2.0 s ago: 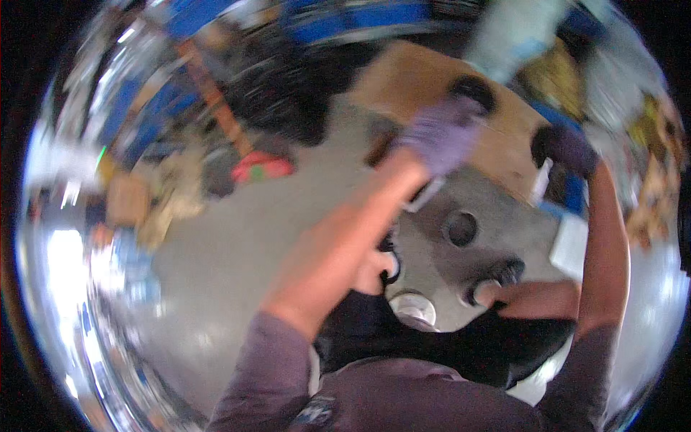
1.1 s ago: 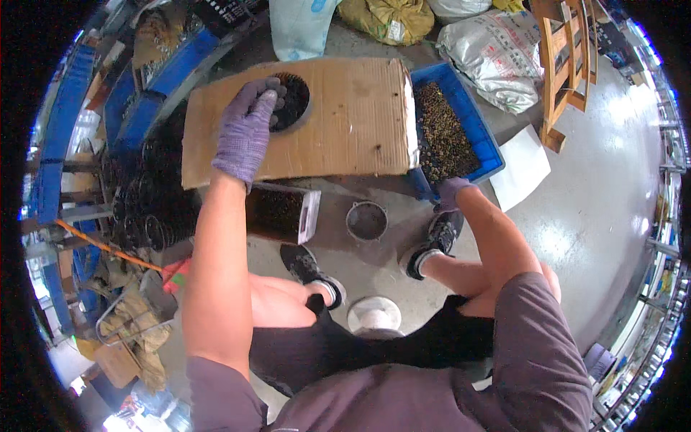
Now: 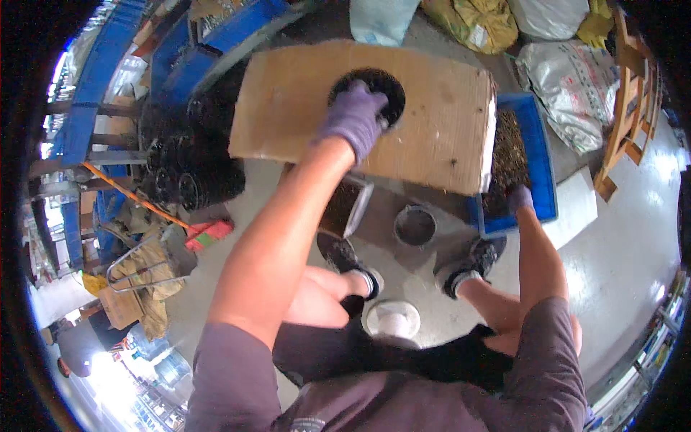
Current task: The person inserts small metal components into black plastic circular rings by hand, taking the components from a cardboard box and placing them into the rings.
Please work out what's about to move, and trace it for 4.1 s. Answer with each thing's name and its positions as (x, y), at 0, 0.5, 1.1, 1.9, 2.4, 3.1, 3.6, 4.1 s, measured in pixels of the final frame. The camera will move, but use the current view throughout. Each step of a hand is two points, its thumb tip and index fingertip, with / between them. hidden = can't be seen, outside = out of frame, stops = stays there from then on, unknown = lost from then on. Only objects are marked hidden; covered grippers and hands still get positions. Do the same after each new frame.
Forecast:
handful of black plastic rings: hidden hidden (368, 86) (386, 107) (386, 135) (386, 189) (413, 212) (429, 221)
handful of small brass inserts: hidden (560, 184) (562, 201) (506, 202) (486, 214) (453, 232) (451, 222) (478, 216)
left hand: (382, 119)/(382, 99) (386, 95)/(383, 89) (376, 83)/(371, 81) (371, 76)/(385, 76) (403, 149)/(405, 136) (333, 159)/(393, 151) (385, 192)/(430, 174) (425, 214)/(440, 202)
right hand: (507, 185)/(504, 187) (555, 186)/(553, 171) (573, 181)/(557, 160) (512, 183)/(494, 178) (478, 204)/(462, 186) (429, 234)/(429, 216) (417, 224)/(424, 203) (448, 216)/(452, 200)

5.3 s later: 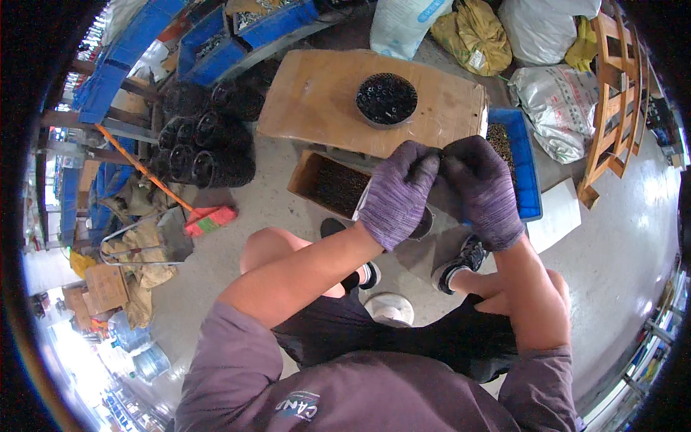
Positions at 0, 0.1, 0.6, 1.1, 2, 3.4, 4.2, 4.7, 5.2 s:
handful of black plastic rings: (437, 158) (439, 149) hidden hidden (433, 159) (423, 182) (427, 180) (434, 179) (428, 174)
handful of small brass inserts: (445, 170) (442, 171) hidden hidden hidden (451, 181) (453, 180) (462, 173) (464, 181)
left hand: (434, 161)/(430, 157) (437, 158)/(437, 152) (448, 178)/(446, 160) (413, 163)/(420, 156) (435, 156)/(443, 155) (426, 167)/(434, 162) (426, 170)/(441, 160) (431, 168)/(435, 167) (423, 156)/(433, 161)
right hand: (447, 165)/(447, 159) (451, 158)/(451, 147) (448, 185)/(449, 161) (450, 186)/(447, 183) (466, 170)/(455, 160) (429, 183)/(440, 176) (436, 183)/(436, 172) (444, 173)/(451, 169) (469, 156)/(450, 153)

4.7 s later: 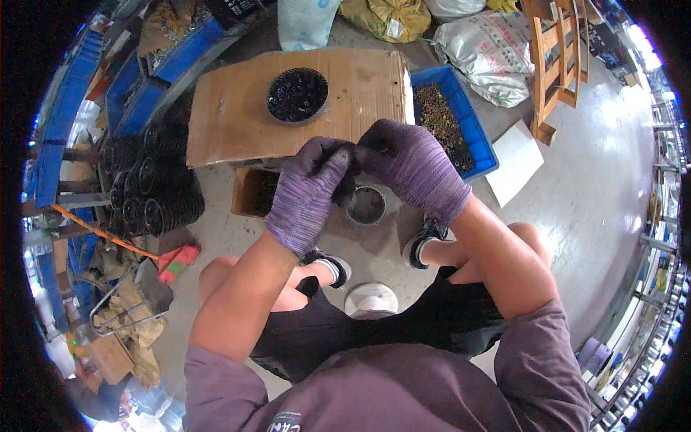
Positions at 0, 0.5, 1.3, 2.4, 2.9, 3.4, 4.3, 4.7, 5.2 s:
handful of black plastic rings: (352, 164) (344, 161) (350, 158) hidden hidden (336, 145) (347, 154) (354, 155) (342, 142)
handful of small brass inserts: (381, 149) (382, 158) (357, 152) hidden hidden hidden (359, 146) (391, 154) (389, 158)
left hand: (343, 154)/(351, 151) (333, 144)/(346, 146) (344, 145)/(353, 146) (360, 159)/(359, 135) (340, 153)/(346, 143) (336, 146)/(338, 136) (339, 146)/(353, 138) (349, 145)/(356, 147) (335, 135)/(346, 139)
right hand: (360, 154)/(370, 148) (378, 129)/(360, 132) (363, 154)/(361, 147) (368, 143)/(373, 135) (376, 170)/(376, 167) (378, 151)/(371, 148) (364, 146)/(366, 144) (373, 150)/(375, 140) (375, 127)/(361, 129)

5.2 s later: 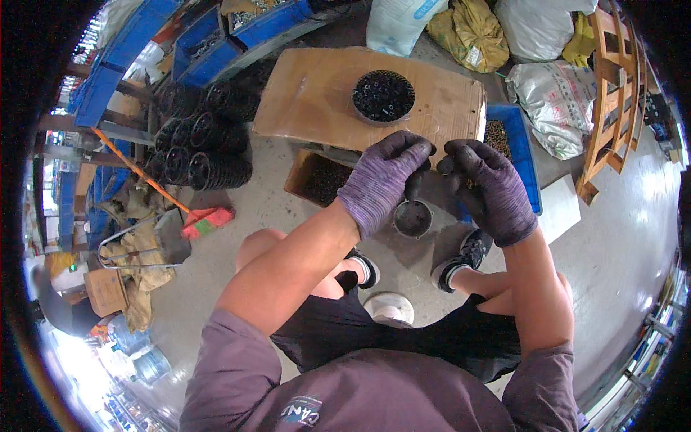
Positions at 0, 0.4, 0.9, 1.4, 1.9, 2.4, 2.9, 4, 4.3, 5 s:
handful of small brass inserts: (469, 181) (457, 172) (443, 161) hidden hidden hidden hidden hidden hidden hidden
left hand: (426, 147)/(432, 153) (430, 153)/(434, 156) (433, 158)/(433, 162) (439, 157)/(436, 151) (442, 175)/(444, 154) (402, 144)/(415, 142) (426, 165)/(421, 152) (353, 249)/(345, 238) (326, 264)/(322, 252) (460, 216)/(471, 195)
right hand: (465, 150)/(449, 148) (462, 154)/(451, 149) (452, 163)/(446, 159) (453, 158)/(450, 149) (455, 159)/(454, 155) (444, 213)/(440, 208) (455, 217)/(451, 205) (472, 180)/(485, 184) (469, 178)/(482, 183) (492, 150)/(480, 153)

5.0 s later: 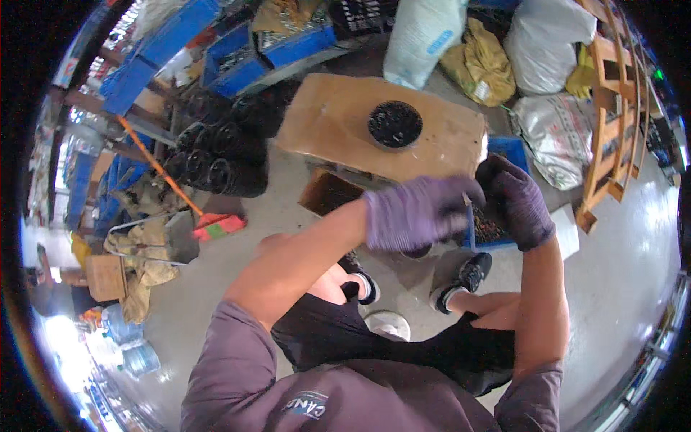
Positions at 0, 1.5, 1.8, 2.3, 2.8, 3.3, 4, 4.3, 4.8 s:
handful of black plastic rings: hidden (442, 190) (439, 187) (442, 189) (425, 192) (435, 179) (439, 178) stops
handful of small brass inserts: hidden hidden hidden hidden hidden (472, 188) (464, 178) (456, 182) (454, 180)
left hand: (461, 226)/(471, 210) (440, 182)/(440, 174) (440, 179)/(438, 174) (440, 185)/(443, 176) (427, 178)/(431, 171) (433, 174)/(440, 168) (436, 174)/(440, 170) (440, 179)/(442, 179) (441, 182)/(439, 182)
right hand: (491, 175)/(482, 177) (451, 188)/(452, 184) (449, 192)/(451, 186) (454, 187)/(451, 182) (430, 211)/(431, 193) (466, 194)/(463, 188) (467, 178)/(456, 172) (464, 183)/(461, 179) (458, 188)/(457, 182)

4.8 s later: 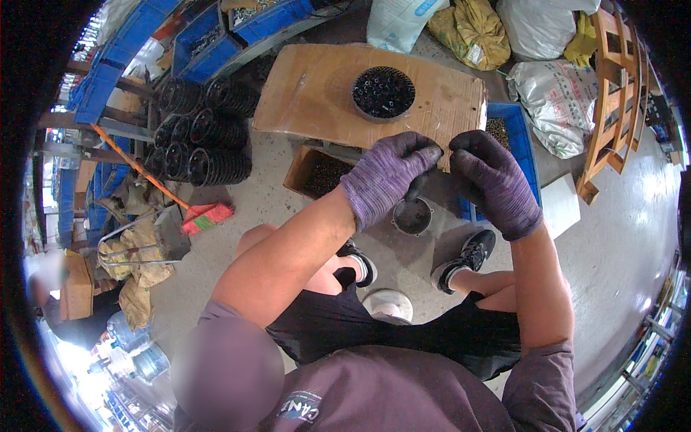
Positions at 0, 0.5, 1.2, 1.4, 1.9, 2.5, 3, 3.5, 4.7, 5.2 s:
handful of black plastic rings: (439, 154) (441, 158) (449, 143) (444, 144) (432, 145) (418, 147) (434, 163) (435, 160) (439, 172) (437, 164)
handful of small brass inserts: (453, 153) (449, 160) (454, 144) hidden hidden hidden hidden hidden (451, 175) hidden
left hand: (439, 157)/(435, 155) (437, 156)/(436, 157) (447, 153)/(442, 142) (446, 158)/(444, 144) (426, 159)/(430, 157) (417, 147)/(433, 133) (430, 157)/(446, 148) (431, 153)/(437, 154) (441, 170)/(438, 166) (437, 158)/(444, 161)
right hand: (459, 163)/(457, 155) (458, 162)/(452, 153) (464, 146)/(455, 142) (460, 151)/(454, 149) (453, 196)/(454, 195) (435, 171)/(449, 155) (441, 170)/(440, 155) (447, 171)/(446, 149) (450, 172)/(451, 156) (451, 158)/(452, 152)

